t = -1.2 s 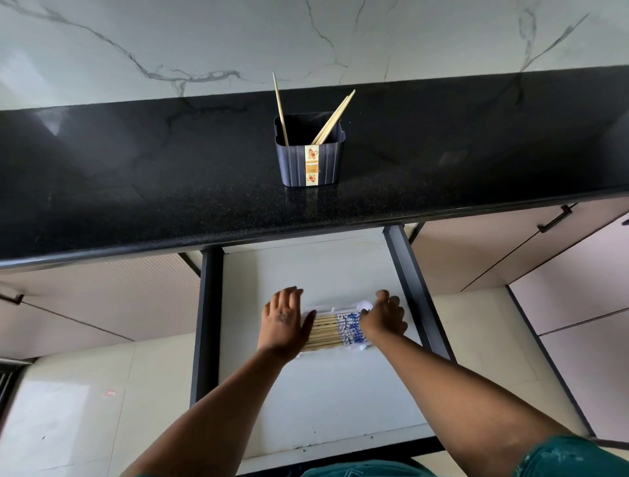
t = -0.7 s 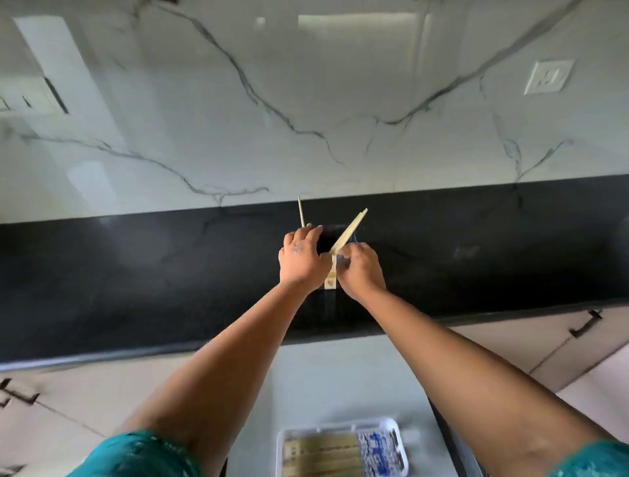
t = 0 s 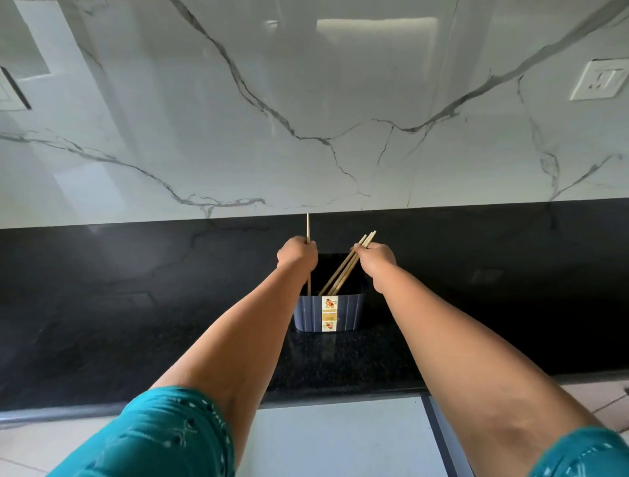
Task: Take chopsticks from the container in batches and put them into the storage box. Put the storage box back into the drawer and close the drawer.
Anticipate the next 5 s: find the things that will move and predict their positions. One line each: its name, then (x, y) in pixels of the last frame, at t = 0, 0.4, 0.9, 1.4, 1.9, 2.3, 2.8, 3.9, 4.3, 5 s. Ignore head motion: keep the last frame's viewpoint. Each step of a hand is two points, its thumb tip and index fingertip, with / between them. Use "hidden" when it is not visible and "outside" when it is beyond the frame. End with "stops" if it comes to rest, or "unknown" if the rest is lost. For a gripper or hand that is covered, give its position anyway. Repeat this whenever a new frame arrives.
bunch of wooden chopsticks: (348, 266) (348, 247) (351, 228) (295, 331) outside outside outside hidden hidden hidden
left hand: (311, 241)/(309, 246) (338, 250)/(341, 258) (368, 233)/(355, 228) (296, 328)/(300, 326) outside outside outside outside outside outside
right hand: (358, 242)/(354, 251) (351, 222)/(345, 231) (361, 194)/(349, 189) (327, 400)/(327, 366) outside outside outside outside outside outside

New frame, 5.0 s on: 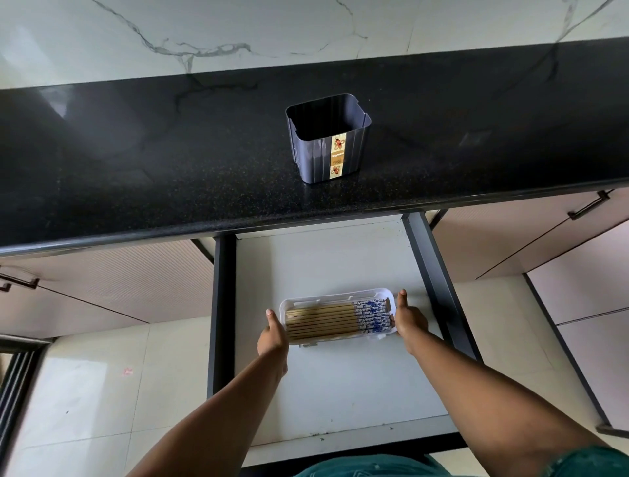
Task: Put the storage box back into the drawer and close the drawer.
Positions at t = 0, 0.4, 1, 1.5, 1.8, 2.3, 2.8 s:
white plastic storage box: (338, 317) (338, 318) (338, 324) (352, 367) stops
dark-framed kitchen drawer: (332, 334) (332, 334) (332, 334) (361, 408) (364, 414) (357, 381) (335, 289)
left hand: (268, 311)/(283, 331) (276, 311)/(290, 329) (288, 328)/(278, 327) outside/(332, 435) outside outside/(322, 461) (317, 379)/(300, 340)
right hand: (402, 291)/(391, 321) (402, 297)/(392, 323) (386, 328)/(398, 327) (405, 456)/(415, 408) outside/(421, 476) outside/(412, 440) (367, 365)/(384, 326)

